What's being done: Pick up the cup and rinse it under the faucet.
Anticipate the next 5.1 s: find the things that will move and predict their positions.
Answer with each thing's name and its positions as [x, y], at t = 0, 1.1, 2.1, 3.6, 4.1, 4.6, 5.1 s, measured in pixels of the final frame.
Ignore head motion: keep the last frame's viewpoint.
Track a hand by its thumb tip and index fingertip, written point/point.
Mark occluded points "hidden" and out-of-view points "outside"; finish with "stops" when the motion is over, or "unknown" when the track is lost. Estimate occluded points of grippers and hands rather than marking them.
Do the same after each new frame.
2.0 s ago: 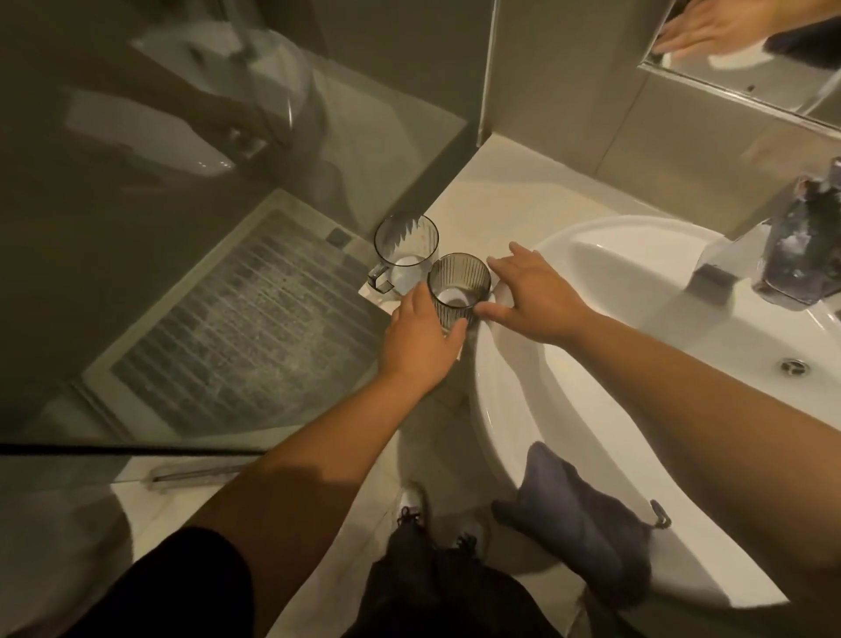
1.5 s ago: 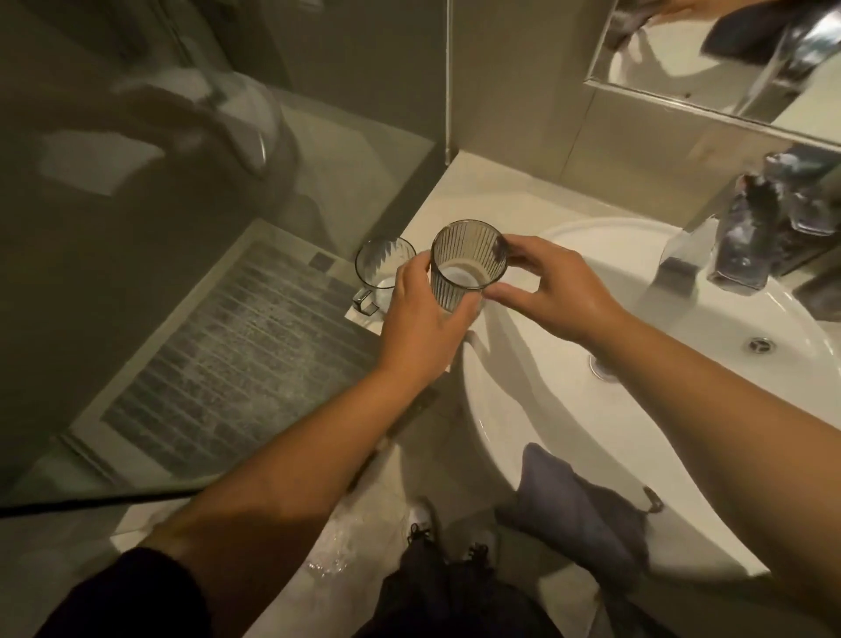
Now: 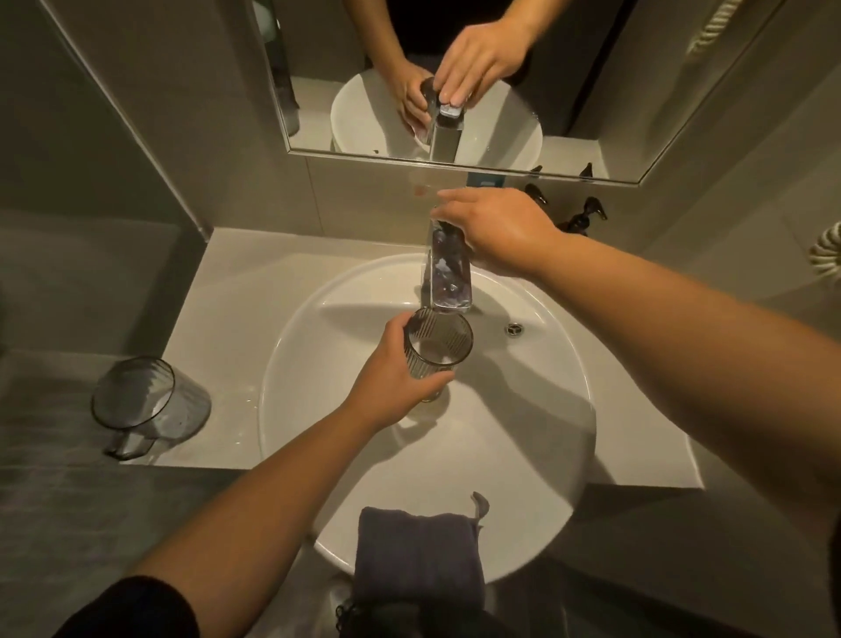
ribbed smoky glass tumbler: [438, 342] [432, 356] [438, 370] [436, 365] [414, 380] [271, 347] [229, 321]
chrome faucet lever: [449, 210] [466, 203] [463, 200] [456, 209] [464, 223] stops
left hand: [450, 375]/[416, 314] [441, 357]/[413, 324] [420, 344]/[446, 346] [433, 348]/[446, 360] [400, 355]/[418, 370] [259, 352]/[254, 308] [224, 347]/[197, 308]
right hand: [467, 231]/[431, 205] [478, 241]/[470, 184] [457, 338]/[424, 344] [490, 268]/[462, 220] [471, 326]/[465, 323] [292, 351]/[292, 298] [248, 338]/[243, 298]

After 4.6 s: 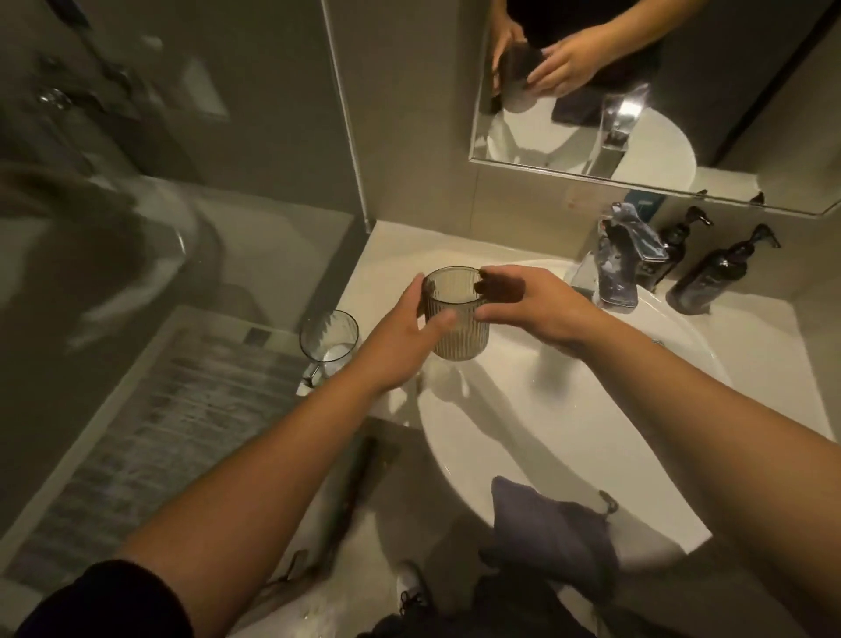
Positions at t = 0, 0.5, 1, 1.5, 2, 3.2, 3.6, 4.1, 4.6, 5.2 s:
ribbed smoky glass tumbler: [456, 312] [398, 294] stops
clear glass mug with handle: [330, 346] [330, 346] [330, 346] [330, 346] [333, 345] [552, 335] [591, 346] [596, 347] [597, 354] [592, 360]
chrome faucet lever: [640, 233] [640, 233] [640, 233] [640, 233] hidden [628, 221] [622, 206] [636, 213] stops
left hand: [456, 311]/[444, 279] [392, 313]/[374, 280] [388, 319]/[370, 285] [323, 337]/[302, 320] [323, 366]/[327, 380] [526, 334]/[524, 359] [557, 351]/[554, 373] [558, 355]/[560, 374] [559, 356]/[560, 376] [559, 332]/[556, 349]
right hand: [476, 317]/[474, 276] [413, 309]/[410, 277] [414, 315]/[414, 286] [376, 348]/[378, 298] [349, 364]/[360, 318] [609, 270]/[603, 242] [643, 220]/[607, 208] [653, 249]/[638, 192] [600, 393]/[601, 328] [594, 352]/[579, 346]

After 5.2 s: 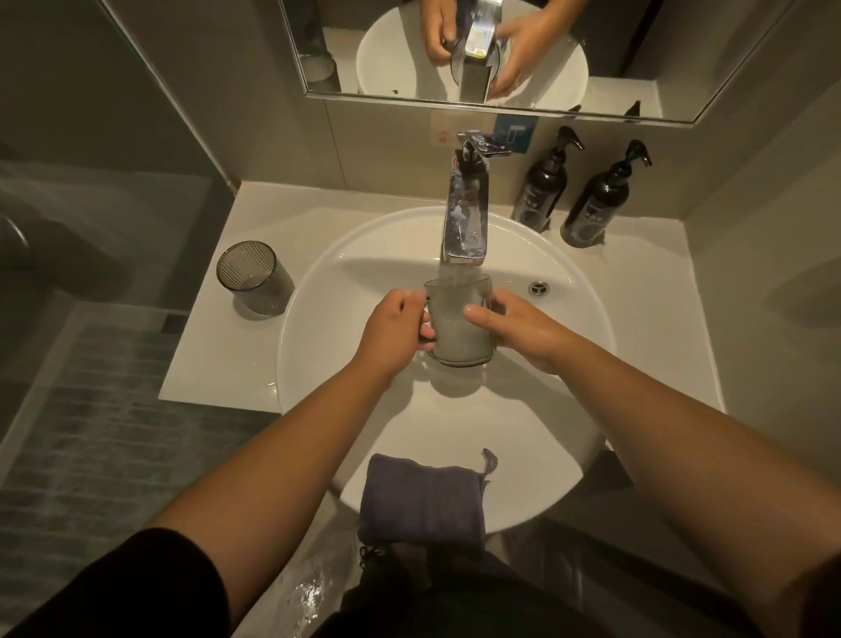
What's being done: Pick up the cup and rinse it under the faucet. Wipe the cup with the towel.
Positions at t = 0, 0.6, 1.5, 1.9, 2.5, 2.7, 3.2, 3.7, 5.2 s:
clear glass mug with handle: [460, 320] [453, 324] [450, 327] [457, 305] [458, 305] [452, 304] [453, 312] [354, 356] [221, 346]
chrome faucet lever: [485, 143] [485, 143] [485, 143] [485, 143] [474, 145] [476, 149] [474, 150] [479, 175] [479, 175]
left hand: [422, 293]/[425, 311] [405, 304]/[428, 308] [440, 291]/[452, 310] [449, 273]/[470, 294] [456, 288]/[471, 304] [444, 287]/[463, 303] [437, 295]/[461, 317] [370, 344]/[319, 305] [198, 389]/[155, 357]
right hand: [462, 310]/[452, 303] [448, 337]/[461, 308] [467, 302]/[451, 299] [477, 284]/[467, 271] [494, 183]/[463, 139] [495, 220]/[470, 168] [494, 216]/[474, 160] [373, 324]/[366, 339] [300, 371]/[305, 323]

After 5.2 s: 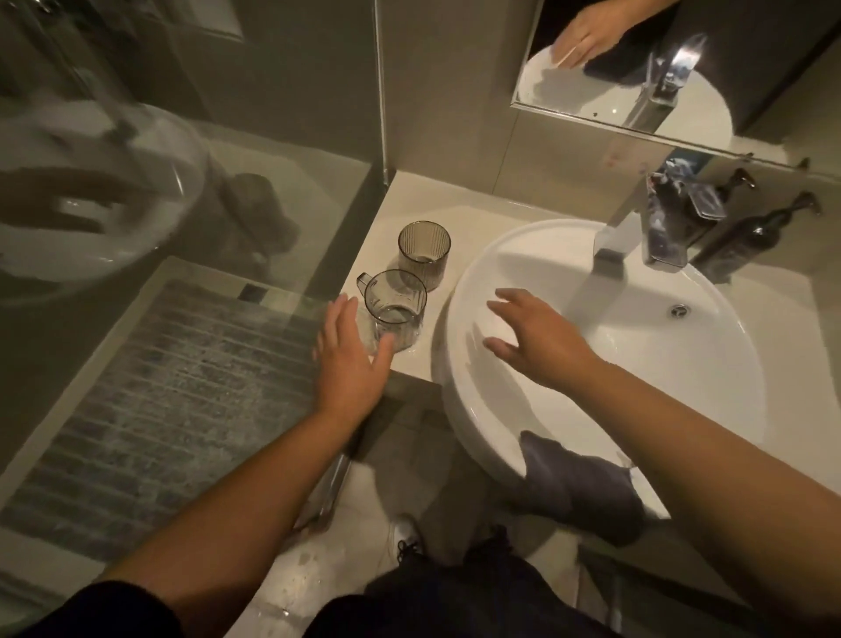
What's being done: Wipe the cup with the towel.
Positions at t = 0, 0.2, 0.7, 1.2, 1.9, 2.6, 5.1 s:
clear glass mug with handle: [394, 308] [394, 308] [394, 308] [394, 308] [394, 308] [394, 311] [602, 210]
dark purple-gray towel: [581, 485] [581, 485] [572, 489] [592, 504] [579, 433] [398, 295] [589, 214]
left hand: [389, 339]/[353, 304] [479, 407]/[477, 371] [555, 517]/[562, 452] [557, 503]/[566, 486] [546, 410]/[540, 385] [403, 346]/[343, 281] [565, 102]/[598, 114]
right hand: [484, 340]/[488, 300] [561, 414]/[564, 376] [583, 531]/[581, 470] [625, 530]/[615, 510] [608, 451]/[589, 425] [417, 293]/[402, 285] [596, 286]/[537, 197]

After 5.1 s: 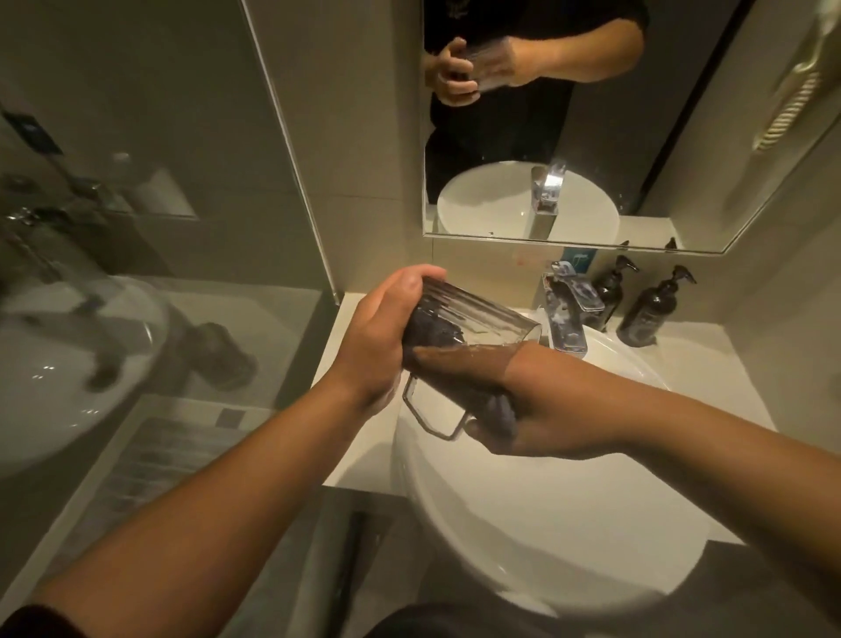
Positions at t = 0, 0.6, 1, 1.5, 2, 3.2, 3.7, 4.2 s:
clear glass mug with handle: [470, 342] [485, 279] [481, 337] [488, 326] [498, 342] [514, 326] [536, 312] [526, 326]
dark purple-gray towel: [449, 355] [481, 300] [463, 330] [484, 339] [473, 329] [500, 354] [534, 327] [506, 348]
left hand: [417, 274]/[448, 274] [414, 229]/[448, 216] [441, 266]/[471, 283] [420, 272]/[444, 250] [457, 262]/[495, 289] [466, 249]/[503, 249] [496, 255]/[511, 215] [503, 250]/[524, 279]
right hand: [470, 411]/[402, 353] [494, 345]/[438, 276] [485, 391]/[437, 365] [491, 365]/[446, 308] [495, 387]/[451, 360] [511, 399]/[443, 342] [535, 370]/[483, 294] [532, 404]/[462, 351]

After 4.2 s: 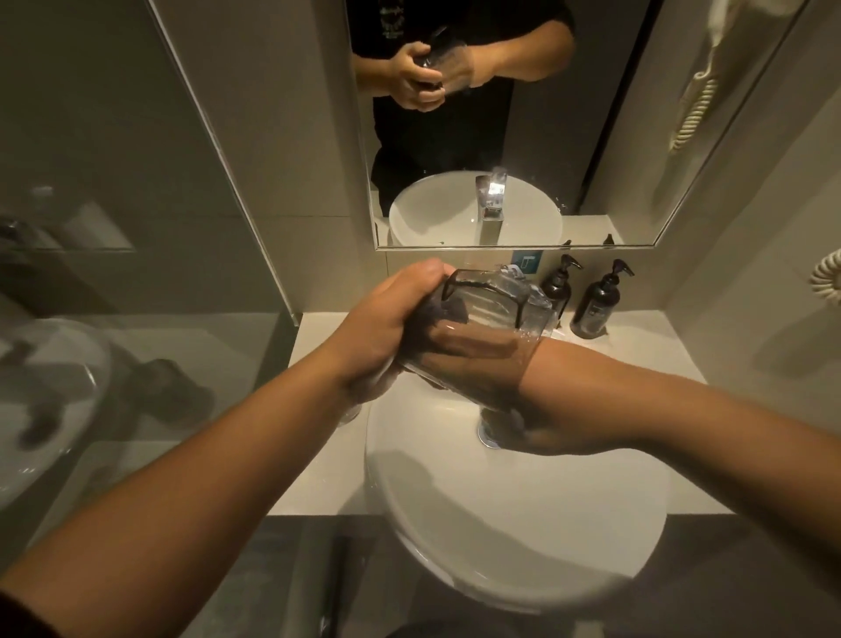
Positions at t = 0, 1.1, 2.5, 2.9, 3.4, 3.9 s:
clear glass mug with handle: [476, 334] [454, 292] [433, 292] [442, 280] [450, 281] [473, 280]
dark purple-gray towel: [457, 358] [572, 266] [469, 250] [500, 283] [486, 203] [519, 249]
left hand: [443, 264]/[469, 289] [395, 274]/[437, 275] [412, 252]/[444, 257] [393, 250]/[462, 256] [460, 226]/[453, 212] [460, 239]/[470, 220]
right hand: [488, 410]/[415, 365] [586, 274]/[565, 223] [462, 296]/[474, 227] [503, 251]/[504, 203] [468, 280]/[480, 209] [531, 245]/[521, 182]

